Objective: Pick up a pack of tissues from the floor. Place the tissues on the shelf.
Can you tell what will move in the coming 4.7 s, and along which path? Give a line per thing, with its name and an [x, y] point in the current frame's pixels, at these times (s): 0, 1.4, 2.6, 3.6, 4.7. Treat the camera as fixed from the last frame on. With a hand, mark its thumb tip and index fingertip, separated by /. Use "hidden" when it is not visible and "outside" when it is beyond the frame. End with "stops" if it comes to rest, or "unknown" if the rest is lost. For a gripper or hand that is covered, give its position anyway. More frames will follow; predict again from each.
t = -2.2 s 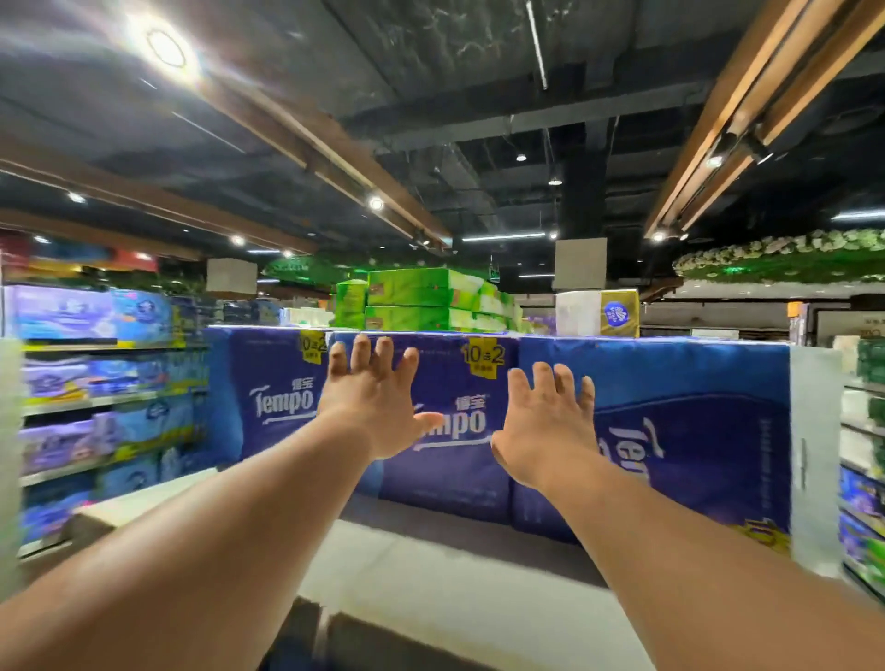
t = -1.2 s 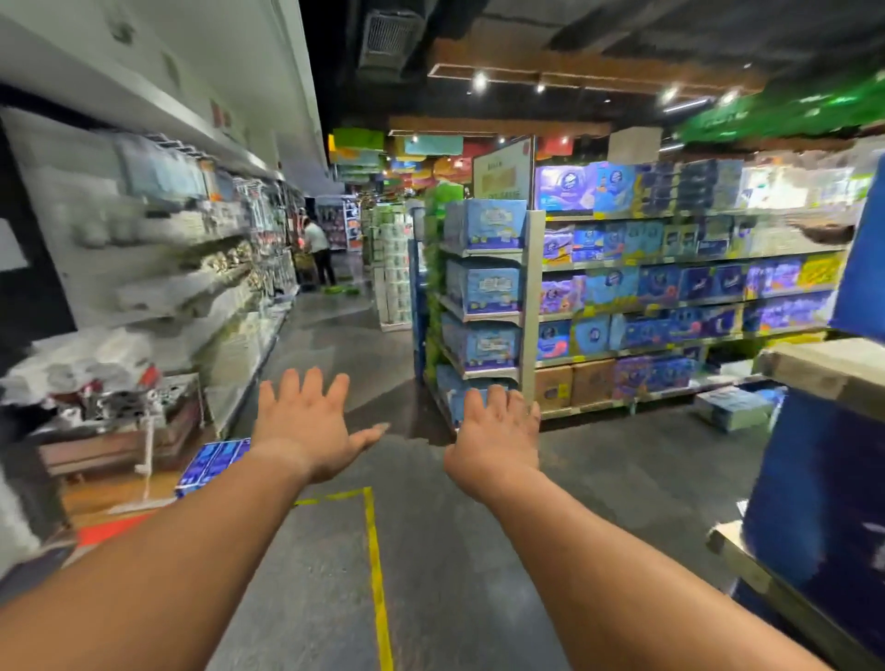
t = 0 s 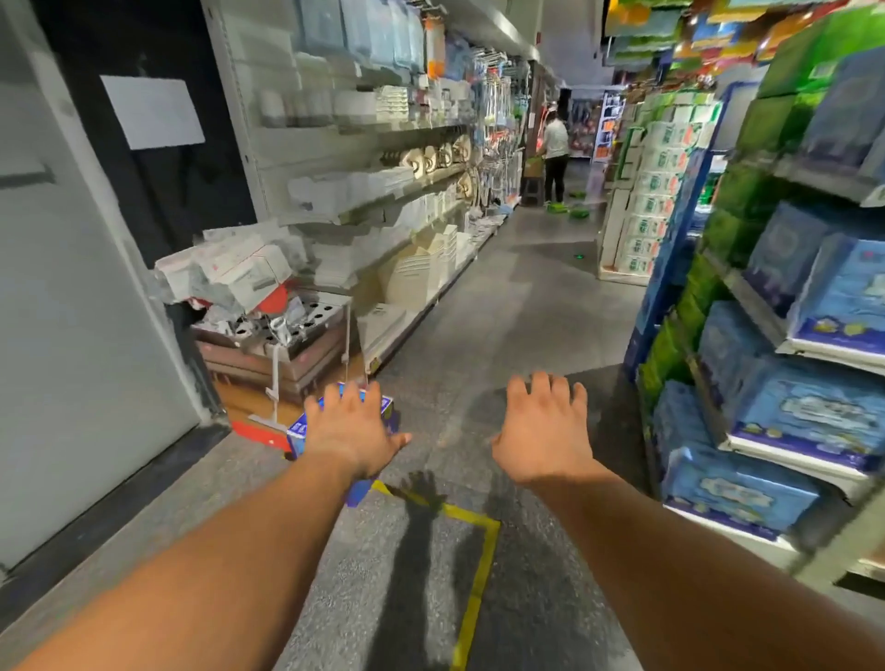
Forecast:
blue Tempo tissue pack: [371, 450] [371, 450] [368, 430] [344, 273] [174, 458]
left hand: [415, 431]/[374, 385] [379, 357]/[344, 354] [367, 446]/[341, 434] [339, 280]/[296, 253] [274, 415]/[49, 346]
right hand: [500, 426]/[515, 374] [403, 340]/[386, 325] [384, 417]/[362, 409] [356, 258]/[318, 235] [187, 346]/[36, 290]

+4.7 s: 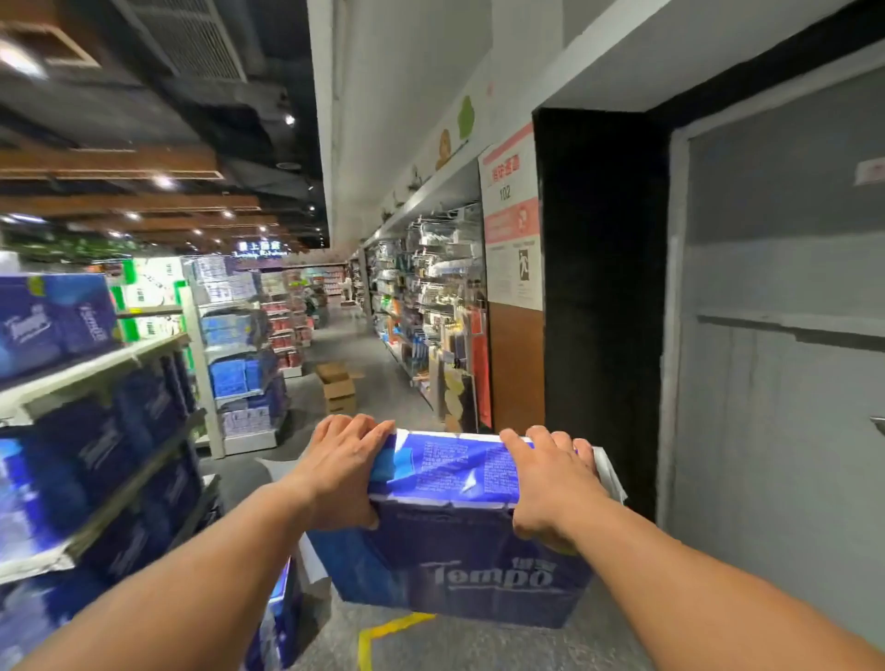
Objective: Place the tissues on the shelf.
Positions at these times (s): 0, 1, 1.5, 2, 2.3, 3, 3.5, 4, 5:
blue Tempo tissue pack: [449, 523] [260, 388] [248, 318] [196, 275] [173, 286] [119, 306] [111, 308] [136, 300] hidden
left hand: [384, 520]/[396, 418] [233, 386]/[212, 346] [229, 327]/[217, 290] [176, 287]/[172, 259] [157, 290]/[150, 264] [104, 295]/[84, 276] [95, 299]/[63, 271] [121, 291]/[104, 262] [319, 363]/[320, 343]
right hand: [512, 518]/[505, 429] [295, 368]/[278, 338] [276, 314]/[264, 286] [223, 287]/[218, 260] [196, 287]/[187, 261] [123, 292]/[103, 270] [111, 293]/[86, 272] [127, 291]/[115, 276] [284, 364]/[272, 361]

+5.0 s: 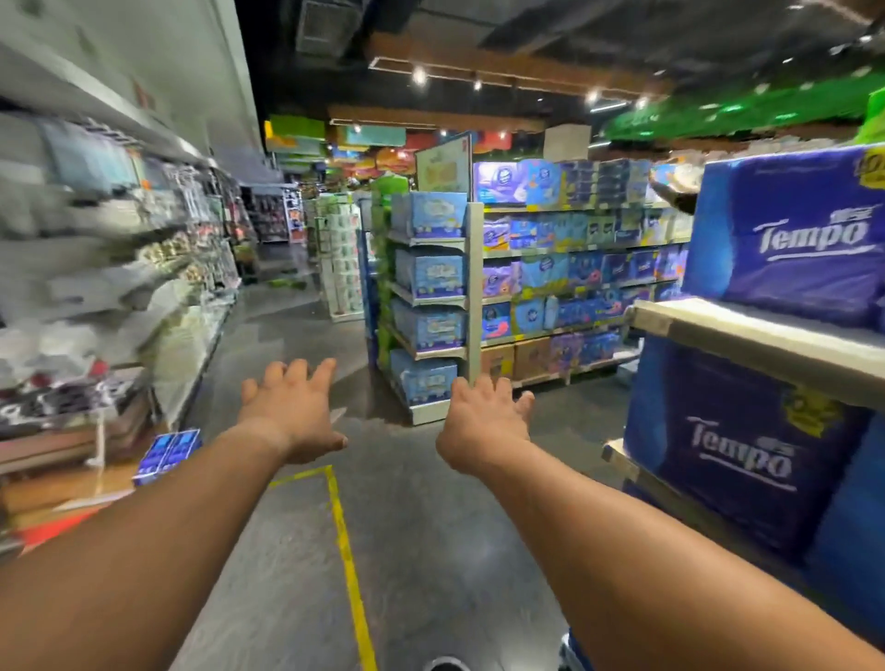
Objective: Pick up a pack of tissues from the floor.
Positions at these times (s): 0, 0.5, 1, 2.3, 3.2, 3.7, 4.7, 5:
blue Tempo tissue pack: [178, 452] [178, 452] [178, 452] [178, 452] [178, 452] [188, 451] [161, 345] [151, 286]
left hand: [358, 435]/[329, 354] [275, 423]/[242, 386] [255, 392]/[221, 374] [209, 355]/[176, 357] [196, 433]/[166, 439] [196, 459]/[167, 460] [161, 346]/[129, 340] [151, 280]/[115, 265]
right hand: [456, 431]/[459, 391] [355, 400]/[351, 381] [304, 366]/[301, 354] [225, 336]/[214, 328] [205, 417]/[185, 413] [201, 443]/[177, 437] [172, 336]/[139, 332] [158, 272]/[124, 260]

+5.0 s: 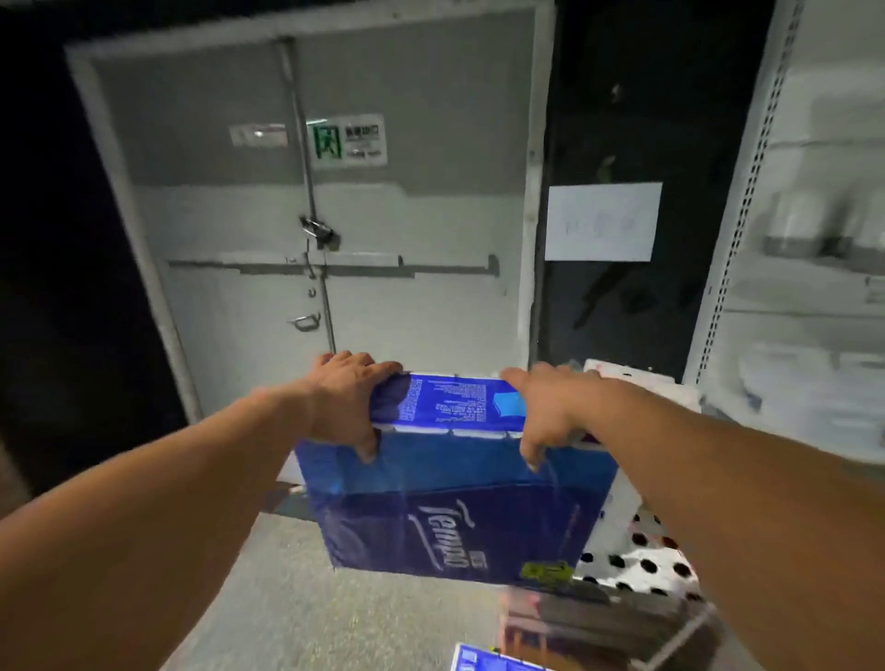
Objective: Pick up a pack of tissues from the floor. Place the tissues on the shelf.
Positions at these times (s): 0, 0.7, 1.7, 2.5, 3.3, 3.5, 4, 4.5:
blue Tempo tissue pack: [454, 477] [239, 414] outside outside hidden hidden hidden hidden
left hand: [376, 458]/[404, 366] [94, 392]/[121, 275] outside unknown
right hand: [524, 466]/[499, 370] [288, 383]/[265, 273] outside outside unknown

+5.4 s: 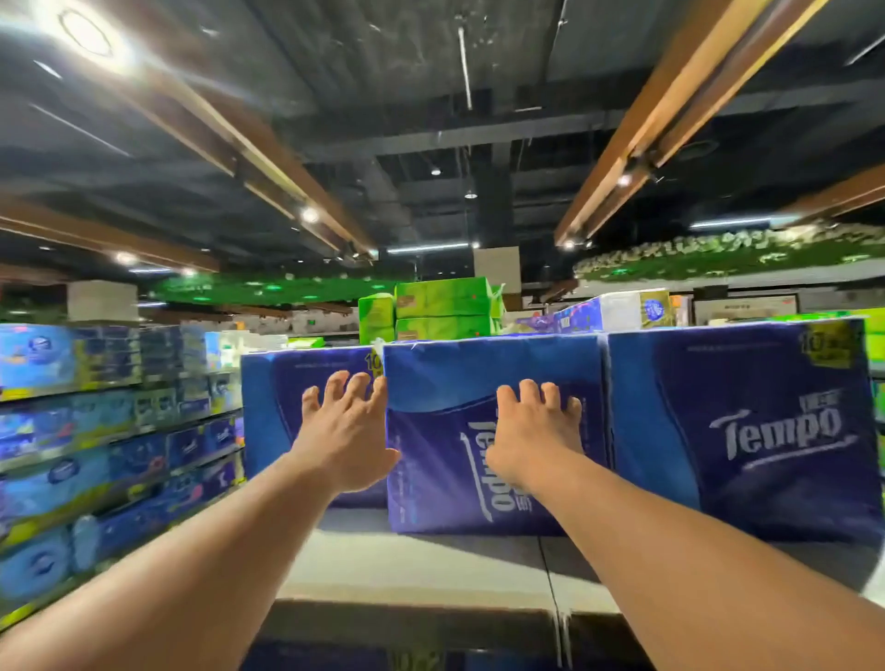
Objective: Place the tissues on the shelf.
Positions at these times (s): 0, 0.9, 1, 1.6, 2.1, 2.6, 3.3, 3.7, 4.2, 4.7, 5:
right hand: [492, 442]/[503, 393] outside unknown

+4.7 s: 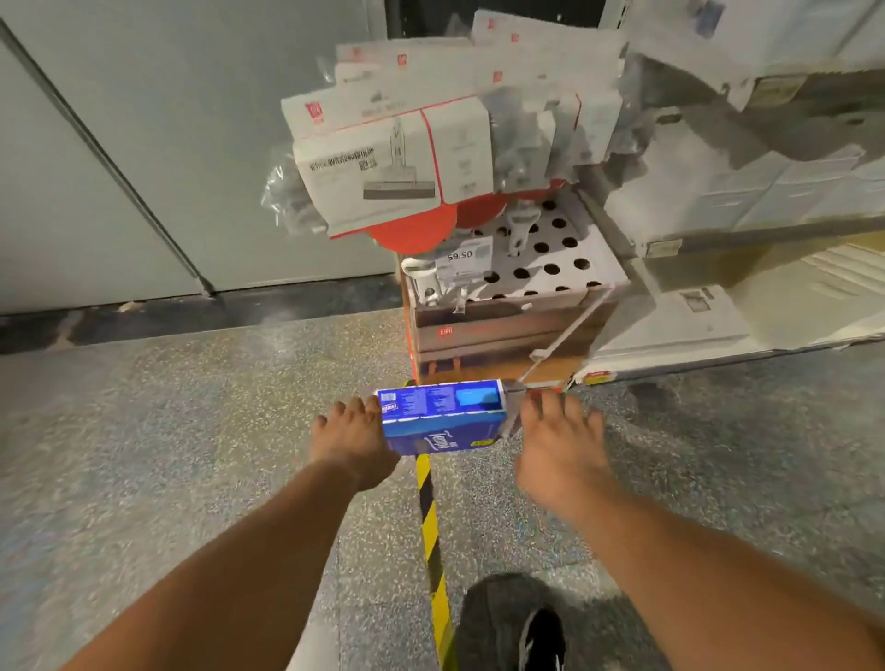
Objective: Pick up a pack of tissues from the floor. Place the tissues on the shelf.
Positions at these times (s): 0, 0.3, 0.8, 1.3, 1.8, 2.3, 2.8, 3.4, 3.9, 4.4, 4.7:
blue Tempo tissue pack: [441, 418] [441, 418] [442, 413] [444, 416] [445, 413] [473, 547] outside outside hidden hidden hidden
left hand: [397, 443]/[371, 392] [426, 432]/[399, 384] [423, 427]/[402, 379] [419, 432]/[403, 391] [400, 438]/[372, 365] [359, 614]/[267, 439] outside outside unknown
right hand: [519, 453]/[523, 393] [481, 436]/[493, 392] [467, 423]/[473, 375] [473, 425]/[473, 382] [501, 415]/[493, 344] [593, 527]/[564, 348] [353, 670]/[279, 406] outside unknown

